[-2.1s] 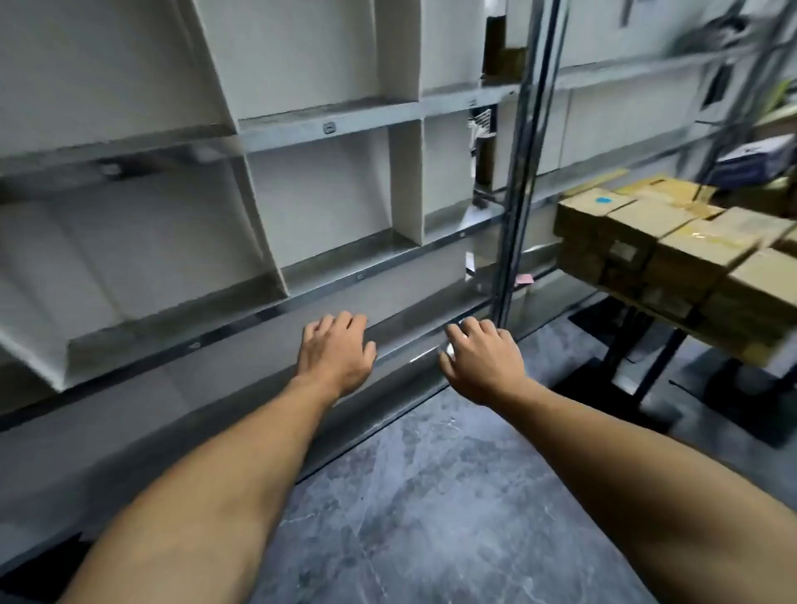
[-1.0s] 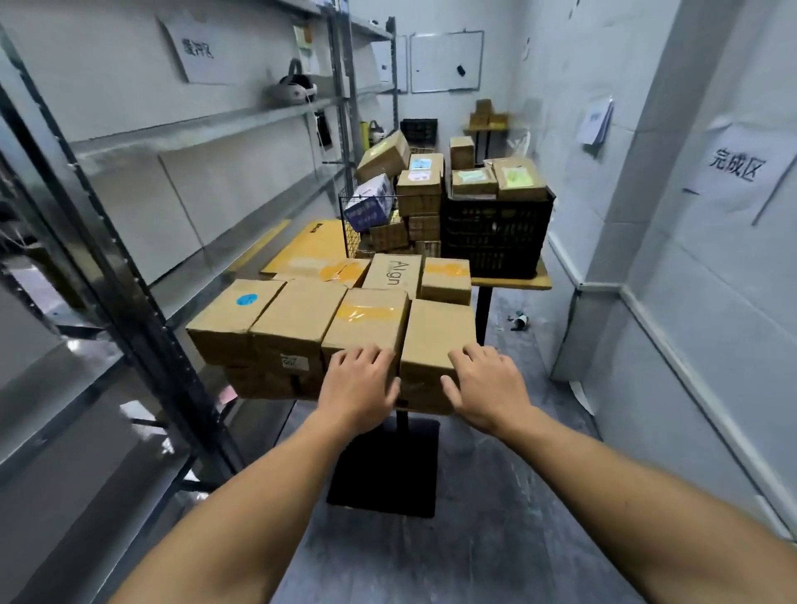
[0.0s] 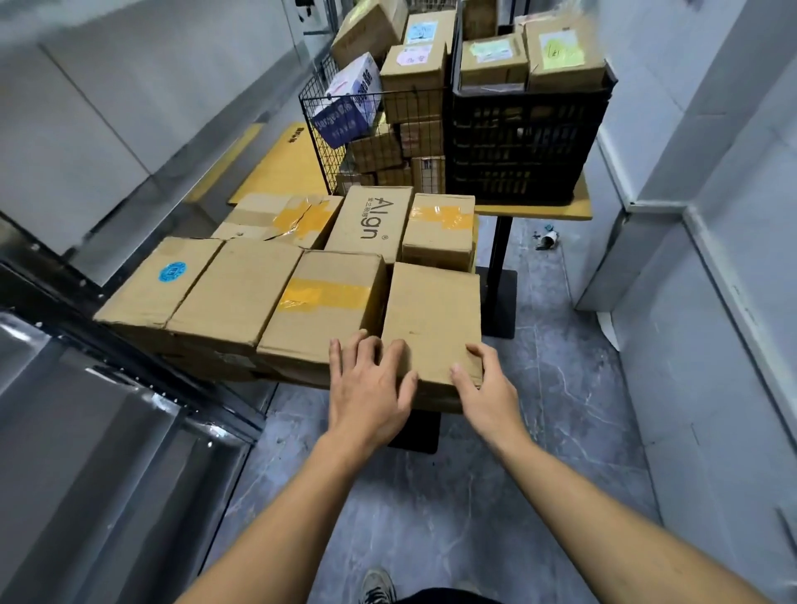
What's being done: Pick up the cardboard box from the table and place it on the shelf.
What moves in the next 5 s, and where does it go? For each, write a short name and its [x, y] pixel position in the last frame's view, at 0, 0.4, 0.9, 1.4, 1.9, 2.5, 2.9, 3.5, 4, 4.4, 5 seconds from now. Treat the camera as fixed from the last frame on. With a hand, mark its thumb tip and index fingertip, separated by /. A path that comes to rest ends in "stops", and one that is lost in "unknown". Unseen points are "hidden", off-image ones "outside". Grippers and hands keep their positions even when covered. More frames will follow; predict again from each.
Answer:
cardboard box with label marked 7786: [432, 326] [471, 316] [483, 297] [494, 292] [466, 308] [336, 339] [112, 437] outside hidden hidden hidden
left hand: [414, 370]/[401, 348] [427, 351]/[423, 316] [469, 376]/[435, 325] [448, 366]/[442, 326] [454, 386]/[410, 329] [323, 427]/[261, 387] [100, 570]/outside outside unknown
right hand: [453, 366]/[465, 345] [513, 368]/[518, 340] [547, 367]/[544, 329] [552, 359]/[560, 326] [555, 366]/[548, 335] [403, 428]/[408, 345] [173, 536]/[192, 426] outside outside unknown

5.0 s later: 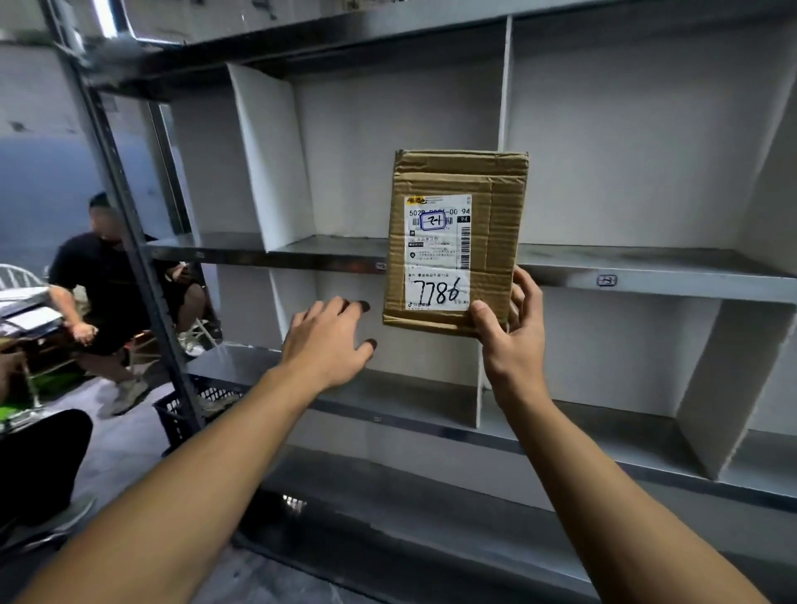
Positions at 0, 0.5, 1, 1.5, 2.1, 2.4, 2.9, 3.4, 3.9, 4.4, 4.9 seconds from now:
cardboard box with label marked 7786: [456, 242] [325, 199] [321, 162] [315, 186] [307, 194] [293, 193] [293, 193] hidden hidden hidden hidden
left hand: [375, 334]/[365, 295] [288, 287]/[286, 259] [293, 257]/[293, 232] [286, 250]/[288, 228] [273, 247]/[278, 226] [275, 251]/[281, 230] [345, 311]/[360, 290] [525, 453]/[552, 430] outside unknown
right hand: [473, 298]/[509, 262] [362, 251]/[393, 219] [351, 203]/[374, 176] [340, 218]/[362, 191] [336, 219]/[357, 195] [336, 217]/[358, 198] [392, 327]/[412, 311] [565, 501]/[616, 496] outside unknown

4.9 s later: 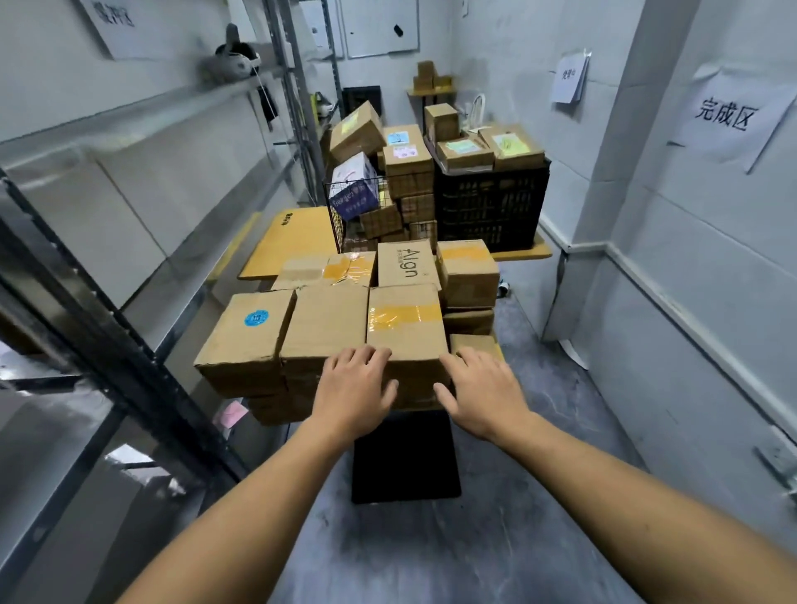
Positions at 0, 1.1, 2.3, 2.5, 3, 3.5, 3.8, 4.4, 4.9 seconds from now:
cardboard box with yellow tape: [406, 330] [420, 324] [411, 275] [413, 276] [421, 276] [413, 275] [406, 268] [405, 260] [401, 259]
left hand: [397, 377]/[390, 349] [411, 348]/[398, 331] [409, 301]/[387, 277] [422, 304]/[398, 276] [413, 295]/[390, 280] [411, 304]/[386, 277] [412, 305]/[381, 277] [415, 307]/[386, 270] [389, 318]/[358, 278]
right hand: [435, 382]/[441, 357] [446, 337]/[447, 319] [457, 297]/[452, 281] [460, 286]/[451, 275] [473, 294]/[474, 275] [473, 295]/[465, 268] [470, 282]/[465, 258] [450, 294]/[470, 254] [442, 308]/[463, 268]

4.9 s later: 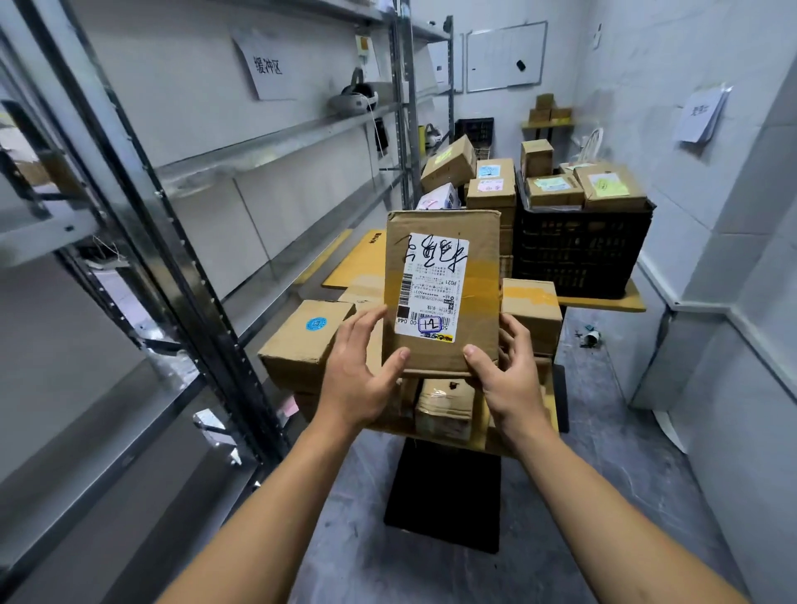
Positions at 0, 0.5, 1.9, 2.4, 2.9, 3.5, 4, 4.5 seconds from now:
cardboard box with yellow tape: [442, 293] [334, 339] hidden hidden hidden hidden hidden hidden
left hand: [404, 348]/[384, 305] [240, 431]/[229, 379] unknown
right hand: [463, 348]/[495, 312] [383, 386]/[417, 337] unknown

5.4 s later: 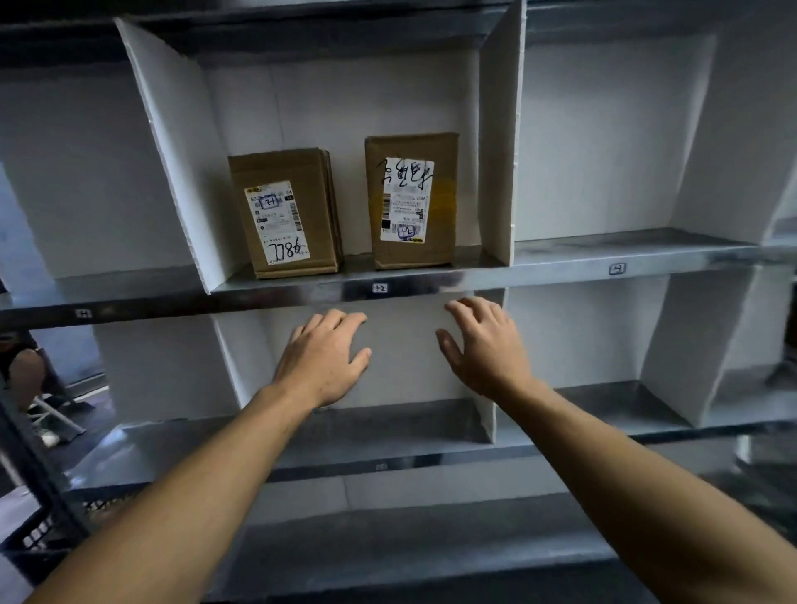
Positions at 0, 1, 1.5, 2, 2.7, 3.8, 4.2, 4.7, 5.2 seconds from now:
left hand: [370, 343]/[364, 309] outside outside outside outside outside outside outside outside
right hand: [436, 333]/[446, 306] outside unknown

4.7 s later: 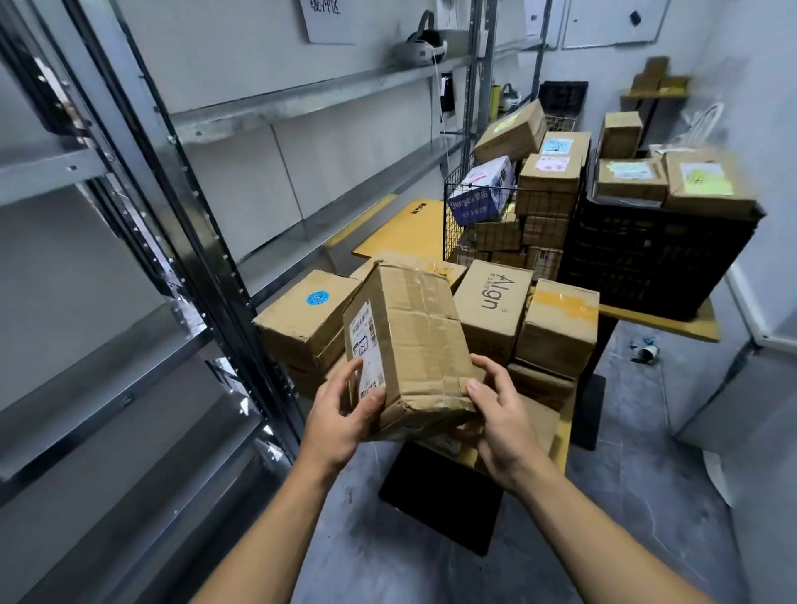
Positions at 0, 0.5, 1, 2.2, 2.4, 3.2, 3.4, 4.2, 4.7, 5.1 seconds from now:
cardboard box with label marked 2-1: [411, 349] [365, 361] [243, 383] hidden hidden hidden hidden hidden hidden hidden
left hand: [384, 391]/[366, 355] [345, 419]/[319, 377] [236, 464]/[179, 419] unknown
right hand: [468, 382]/[464, 358] [424, 390]/[418, 371] [287, 433]/[307, 372] unknown

